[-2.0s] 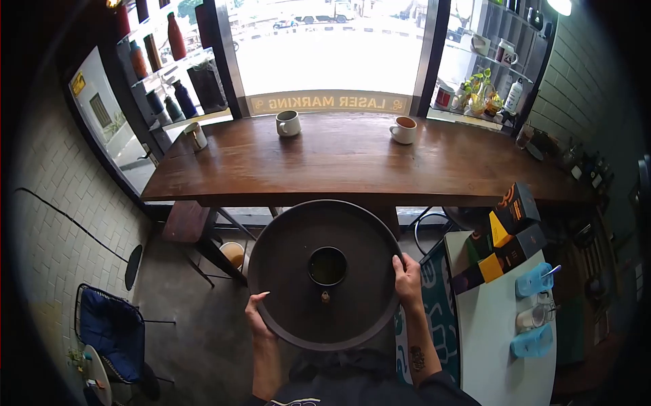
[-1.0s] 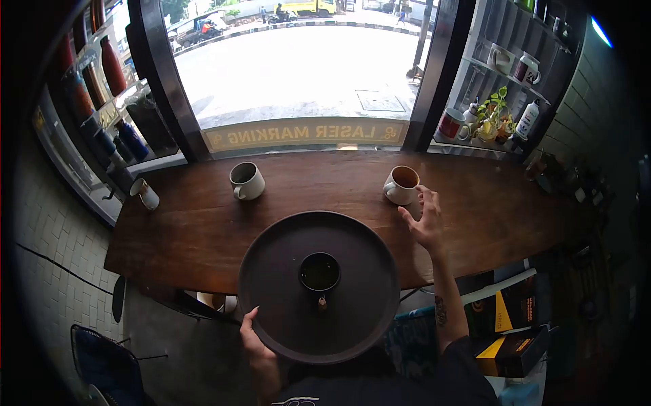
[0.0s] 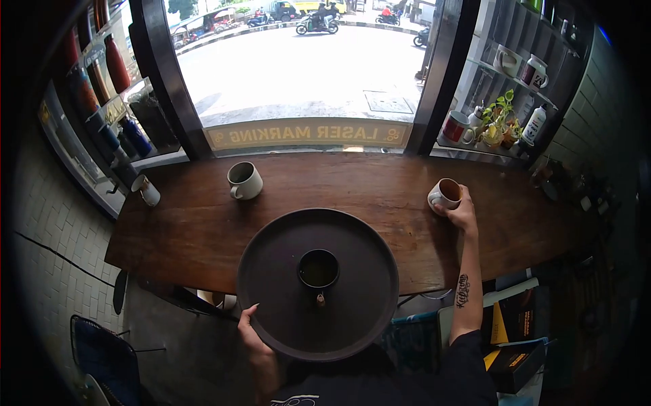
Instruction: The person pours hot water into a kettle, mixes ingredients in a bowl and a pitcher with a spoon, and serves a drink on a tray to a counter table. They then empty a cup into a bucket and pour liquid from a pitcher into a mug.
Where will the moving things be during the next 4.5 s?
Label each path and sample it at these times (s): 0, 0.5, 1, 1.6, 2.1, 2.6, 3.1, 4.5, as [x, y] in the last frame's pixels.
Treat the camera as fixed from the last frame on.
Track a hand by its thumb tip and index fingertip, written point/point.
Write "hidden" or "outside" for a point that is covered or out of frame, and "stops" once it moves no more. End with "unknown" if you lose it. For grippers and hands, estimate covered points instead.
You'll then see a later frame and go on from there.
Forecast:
round dark brown tray: [317, 284] [317, 284] [317, 285] [318, 284] [317, 284] [318, 284] [318, 285] [335, 303]
black cup: [318, 270] [316, 268] [319, 266] [391, 192] [397, 189] stops
white mug with orange inside: [445, 196] [447, 198] [447, 198] [447, 198] [447, 198] [447, 196] [444, 197] [360, 303]
left hand: [251, 306]/[261, 297] [249, 305]/[260, 296] [250, 305]/[259, 296] [251, 304]/[262, 294] [251, 305]/[261, 295] [249, 306]/[260, 296] [249, 306]/[258, 296] [279, 337]/[293, 322]
right hand: [435, 208]/[453, 186] [323, 286]/[324, 231] [312, 287]/[319, 245] [379, 195]/[402, 180] [383, 189]/[409, 177] [428, 211]/[437, 202] [430, 207]/[428, 203] [386, 297]/[388, 316]

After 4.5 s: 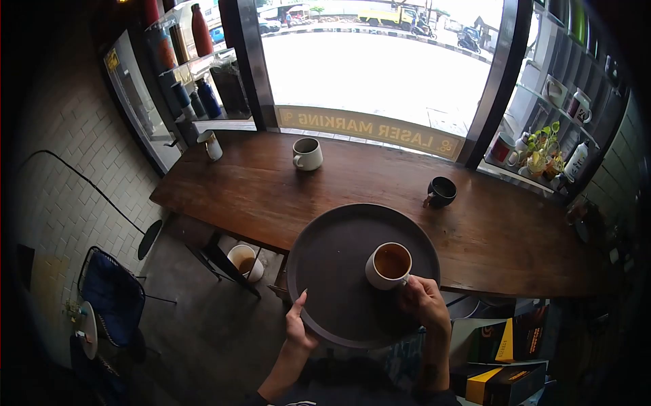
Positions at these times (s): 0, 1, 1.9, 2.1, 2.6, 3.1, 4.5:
round dark brown tray: [363, 275] [181, 319] [148, 313] [154, 311] [193, 321] [201, 319] [198, 316]
white mug with orange inside: [389, 266] [154, 304] [151, 266] [166, 270] [208, 265] [228, 264] [199, 261]
left hand: [302, 293]/[318, 285] [164, 358]/[171, 343] [134, 337]/[139, 331] [136, 333]/[143, 328] [174, 341]/[181, 338] [184, 343]/[190, 339] [183, 339]/[190, 336]
right hand: [411, 275]/[408, 295] [178, 307]/[188, 317] [167, 272]/[172, 282] [181, 275]/[183, 284] [220, 266]/[218, 271] [233, 260]/[241, 262] [211, 260]/[211, 264]

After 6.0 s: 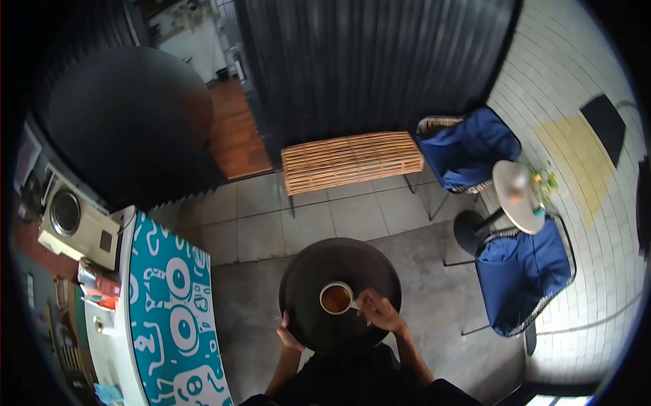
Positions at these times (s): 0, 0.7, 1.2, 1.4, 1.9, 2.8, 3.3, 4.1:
round dark brown tray: [340, 296] [213, 216] [180, 176] [168, 163] [145, 158] [101, 200] [83, 222] [74, 276]
white mug with orange inside: [337, 298] [207, 214] [174, 173] [163, 160] [141, 157] [98, 198] [80, 221] [71, 277]
left hand: [284, 312]/[299, 302] [181, 249]/[190, 240] [156, 206]/[163, 202] [147, 185]/[155, 191] [128, 176]/[135, 190] [95, 214]/[99, 210] [80, 232]/[83, 227] [73, 289]/[77, 286]
right hand: [361, 302]/[361, 306] [237, 177]/[241, 185] [197, 141]/[201, 148] [182, 130]/[185, 136] [154, 129]/[157, 135] [99, 180]/[103, 184] [79, 207]/[84, 207] [68, 262]/[71, 259]

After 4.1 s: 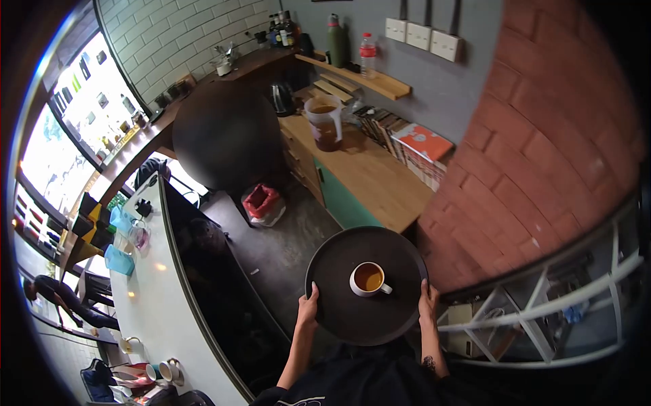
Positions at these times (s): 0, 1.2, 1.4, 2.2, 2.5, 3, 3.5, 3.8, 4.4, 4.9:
round dark brown tray: [367, 285] [363, 185] [368, 178] [374, 180] stops
white mug with orange inside: [367, 279] [366, 180] [369, 172] [377, 175] [378, 174] [356, 153] [322, 118] [316, 115] [286, 144] [232, 173]
left hand: [313, 284]/[324, 291] [340, 162]/[341, 165] [344, 156]/[347, 160] [336, 181]/[334, 187] [341, 180]/[336, 184] [337, 148]/[344, 148] [316, 104]/[336, 110] [309, 105]/[328, 107] [271, 138]/[293, 138] [219, 182]/[233, 173]
right hand: [424, 280]/[422, 294] [377, 212]/[389, 214] [379, 198]/[389, 195] [383, 182]/[375, 189] [378, 181]/[371, 188] [361, 161]/[355, 169] [327, 127]/[332, 125] [326, 124]/[332, 121] [302, 135]/[302, 136] [241, 168]/[246, 172]

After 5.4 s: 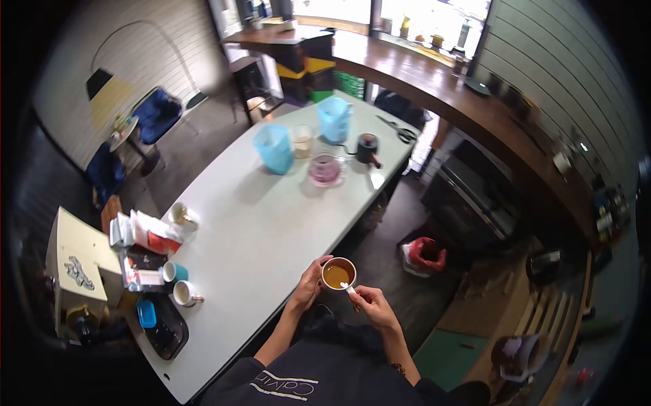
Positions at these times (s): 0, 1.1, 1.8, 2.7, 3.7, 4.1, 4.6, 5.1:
white mug with orange inside: [338, 274] [278, 238] [234, 279] [190, 323] [183, 310] [179, 305] stops
white mug with cream inside: [185, 293] [185, 293] [185, 293] [185, 293] [184, 285] [181, 279] stops
left hand: [316, 263]/[332, 259] [291, 245]/[262, 230] [245, 282]/[217, 275] [201, 323]/[174, 326] [192, 312]/[169, 313] [190, 307]/[165, 306] [183, 307]/[157, 308] [196, 285]/[186, 279]
right hand: [349, 295]/[349, 303] [295, 242]/[302, 251] [249, 280]/[260, 285] [201, 285]/[202, 283] [192, 291]/[182, 270] [189, 284]/[181, 266] [194, 239]/[193, 234] [196, 237]/[200, 236]

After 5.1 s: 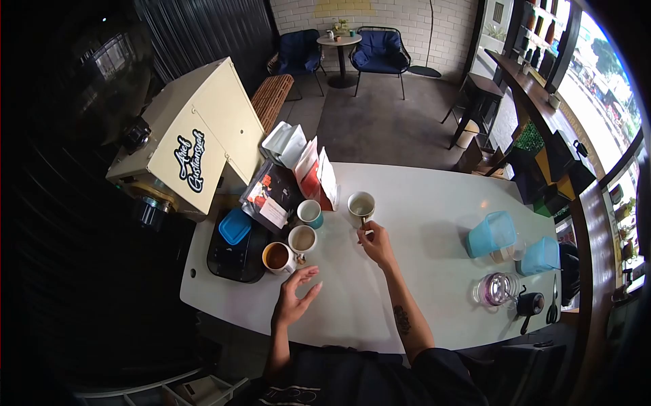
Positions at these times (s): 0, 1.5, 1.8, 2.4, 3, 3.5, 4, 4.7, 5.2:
white mug with gold handle: [361, 208] [453, 290] [462, 291] [472, 290] stops
left hand: [320, 286]/[316, 268] [461, 306]/[457, 280] [472, 307]/[467, 279] [480, 304]/[479, 279] stops
right hand: [358, 229]/[360, 230] [505, 328]/[507, 322] [508, 317]/[516, 309] [507, 304]/[518, 298] [508, 303]/[506, 313] [518, 299]/[520, 303] [517, 299]/[520, 295] [515, 299]/[516, 296] [519, 296]/[521, 293]

